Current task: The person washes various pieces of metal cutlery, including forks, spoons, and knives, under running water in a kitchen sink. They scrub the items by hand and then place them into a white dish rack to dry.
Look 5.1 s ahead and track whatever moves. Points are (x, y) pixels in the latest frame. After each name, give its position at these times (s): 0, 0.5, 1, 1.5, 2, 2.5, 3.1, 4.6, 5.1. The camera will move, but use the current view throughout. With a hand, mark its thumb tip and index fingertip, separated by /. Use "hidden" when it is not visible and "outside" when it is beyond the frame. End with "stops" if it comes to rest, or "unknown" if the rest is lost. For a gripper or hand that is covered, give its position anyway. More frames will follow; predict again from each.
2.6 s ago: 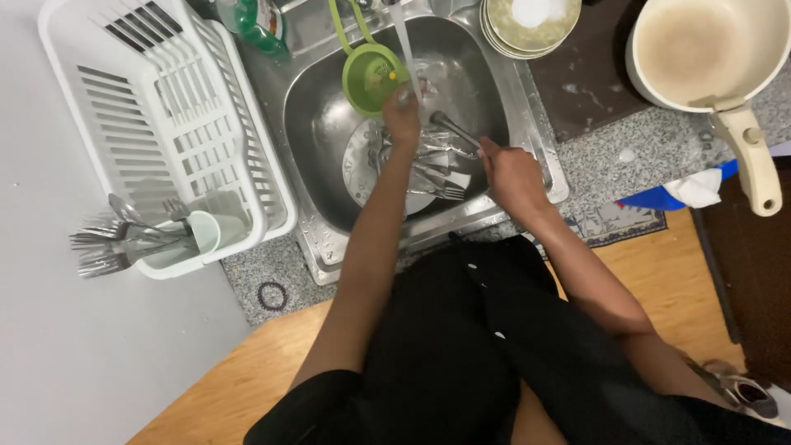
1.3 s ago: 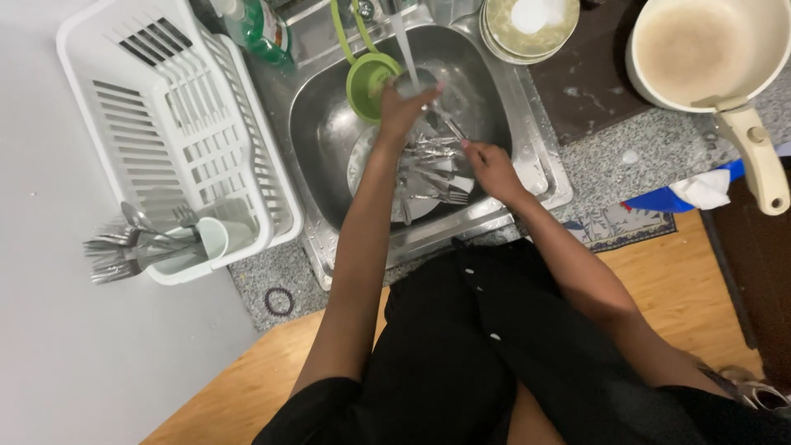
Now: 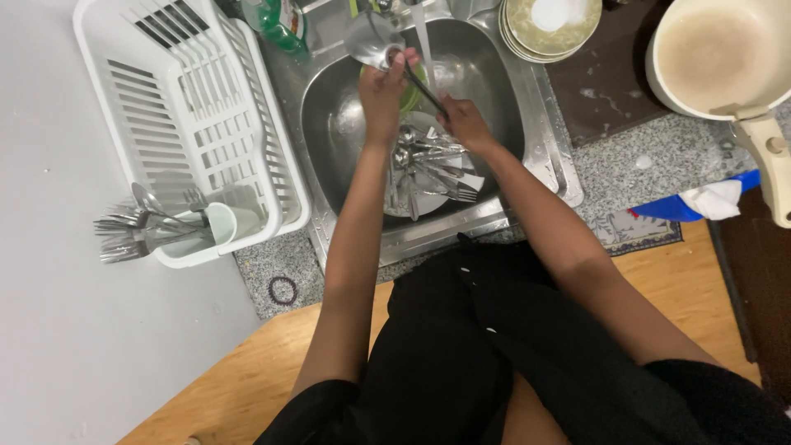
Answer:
large metal serving scoop: (393, 57) (429, 78) (442, 85) (451, 92) (433, 101) (475, 93) (467, 113) (454, 100) (438, 89)
left hand: (403, 54)/(412, 50) (417, 52)/(411, 52) (405, 36)/(411, 68) (443, 40)/(429, 45) (429, 69)/(430, 68) (454, 99)/(436, 74) (456, 119)/(431, 85) (420, 76)/(421, 74) (426, 50)/(428, 49)
right hand: (441, 91)/(444, 125) (451, 89)/(458, 125) (460, 95)/(464, 130) (466, 102)/(466, 131) (445, 118)/(440, 124) (487, 101)/(507, 109) (477, 124)/(494, 135) (470, 124)/(467, 108) (449, 103)/(457, 130)

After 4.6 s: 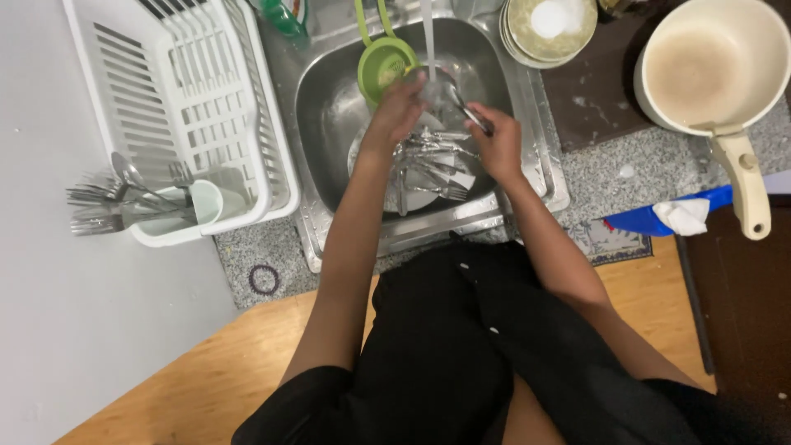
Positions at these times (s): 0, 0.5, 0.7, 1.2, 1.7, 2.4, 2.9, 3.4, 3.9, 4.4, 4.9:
large metal serving scoop: (452, 94) (439, 81) (435, 69) (400, 21) (404, 20) (443, 77) (444, 74) (378, 62) (342, 92) (119, 171) (63, 272)
left hand: (421, 67)/(421, 66) (430, 40)/(431, 40) (424, 28)/(425, 33) (409, 34)/(403, 36) (429, 50)/(437, 48) (405, 47)/(418, 60) (408, 69)/(412, 71) (324, 55)/(330, 55) (288, 97)/(293, 91) (6, 199)/outside outside
right hand: (467, 118)/(466, 102) (449, 96)/(454, 123) (445, 79)/(444, 111) (435, 69)/(434, 103) (447, 77)/(448, 109) (497, 103)/(493, 125) (505, 74)/(503, 88) (445, 81)/(442, 73) (421, 94)/(414, 94) (446, 123)/(440, 120) (433, 144)/(430, 134)

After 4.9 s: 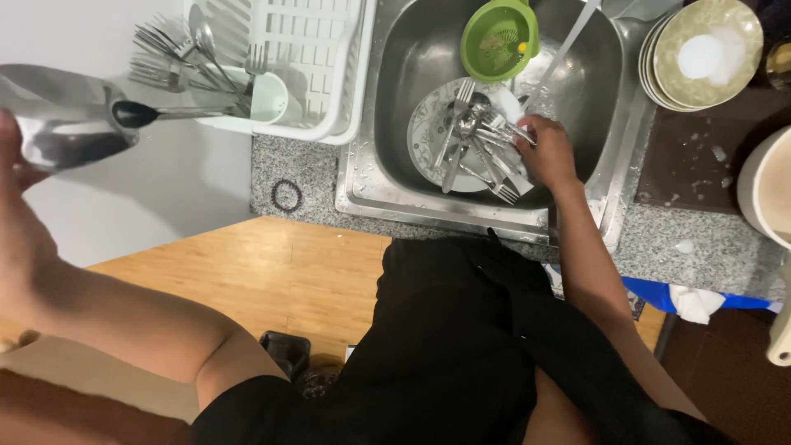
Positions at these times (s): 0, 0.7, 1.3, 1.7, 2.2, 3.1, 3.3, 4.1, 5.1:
large metal serving scoop: (111, 115) (139, 60) (131, 54) stops
bunch of metal spoons and forks: (509, 127) (520, 111) (543, 86) (534, 94) (522, 94) (481, 120) (501, 114) (519, 101) (518, 108)
left hand: (5, 121)/(7, 116) (85, 51)/(78, 34) (515, 131)/(504, 110) (534, 60)/(530, 56) (550, 85)/(548, 78) (491, 104)/(502, 115) (509, 88)/(525, 94) (526, 93)/(537, 110) (527, 107)/(527, 135)
right hand: (515, 137)/(518, 124) (531, 123)/(533, 124) (563, 109)/(554, 108) (549, 129)/(550, 117) (526, 107)/(522, 111) (566, 89)/(570, 88) (582, 74)/(571, 63) (528, 86)/(539, 100) (550, 82)/(540, 92)

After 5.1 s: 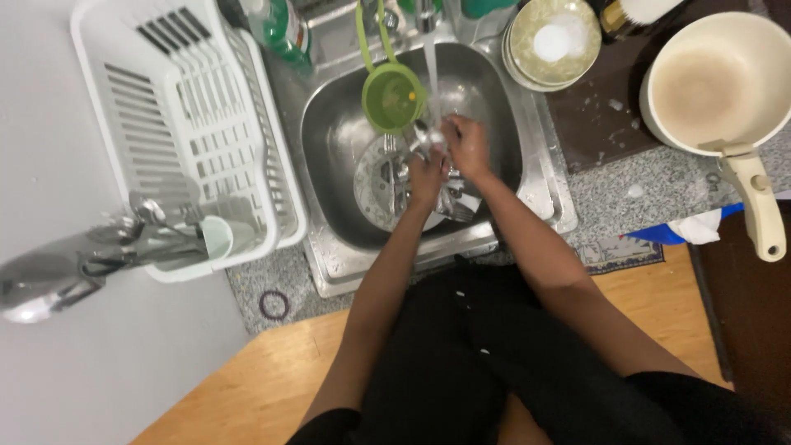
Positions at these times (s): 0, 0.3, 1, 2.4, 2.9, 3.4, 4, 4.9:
bunch of metal spoons and forks: (430, 148) (429, 146) (425, 147) (426, 148) (439, 157) (441, 147) (432, 158) (450, 171)
left hand: (436, 144)/(448, 166) (426, 143)/(439, 154) (422, 140)/(438, 154) (426, 142)/(439, 156) (449, 144)/(461, 162) (436, 137)/(448, 149) (435, 145)/(452, 167) (457, 151)/(465, 163)
right hand: (444, 118)/(441, 128) (425, 137)/(428, 139) (436, 145)/(428, 117) (432, 128)/(433, 130) (438, 125)/(450, 139) (445, 120)/(448, 121) (421, 125)/(418, 114) (432, 129)/(451, 161)

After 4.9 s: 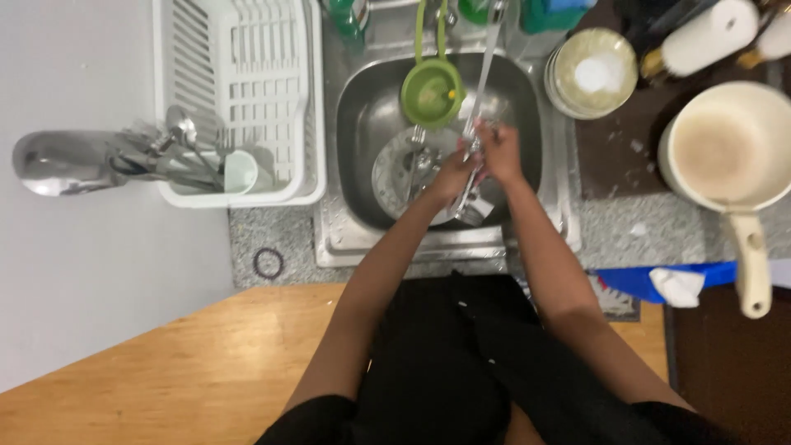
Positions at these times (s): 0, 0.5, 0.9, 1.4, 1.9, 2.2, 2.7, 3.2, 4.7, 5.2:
bunch of metal spoons and forks: (471, 167) (459, 135) (470, 143) (464, 146) (468, 135) (467, 130) (471, 147) (472, 131) stops
left hand: (481, 152)/(484, 165) (471, 123)/(448, 125) (471, 128)/(463, 141) (473, 118)/(476, 139) (475, 133)/(480, 148) (471, 132)/(484, 148) (473, 131)/(484, 163) (485, 136)/(494, 140) (468, 123)/(481, 142) (469, 125)/(486, 140)
right hand: (467, 119)/(477, 154) (468, 113)/(469, 117) (475, 119)/(476, 93) (469, 114)/(466, 111) (475, 103)/(469, 116) (482, 99)/(479, 123) (466, 112)/(469, 103) (479, 101)/(481, 123) (458, 111)/(462, 81) (466, 93)/(464, 89)

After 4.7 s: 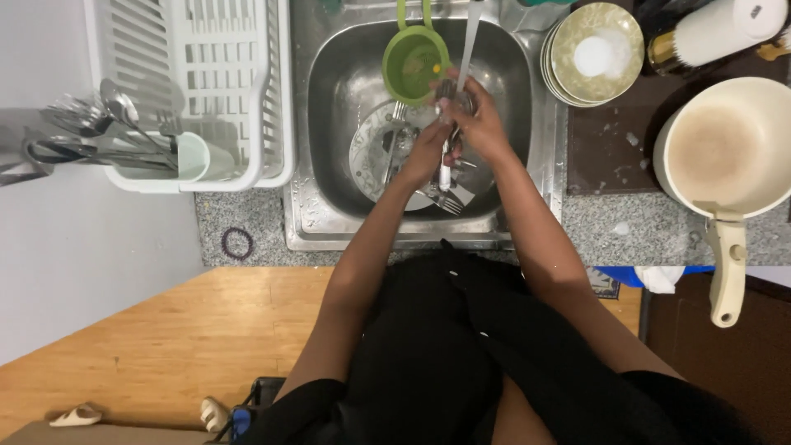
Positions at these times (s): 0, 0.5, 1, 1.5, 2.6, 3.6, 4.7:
left hand: (450, 119)/(463, 140) (451, 122)/(468, 139) (454, 131)/(460, 141) (444, 127)/(454, 148) (458, 124)/(466, 139) (468, 150)/(478, 130) (457, 122)/(466, 146)
right hand: (437, 108)/(444, 73) (445, 91)/(444, 84) (453, 90)/(449, 98) (442, 112)/(445, 92) (454, 90)/(455, 99) (462, 101)/(464, 108) (457, 100)/(465, 104)

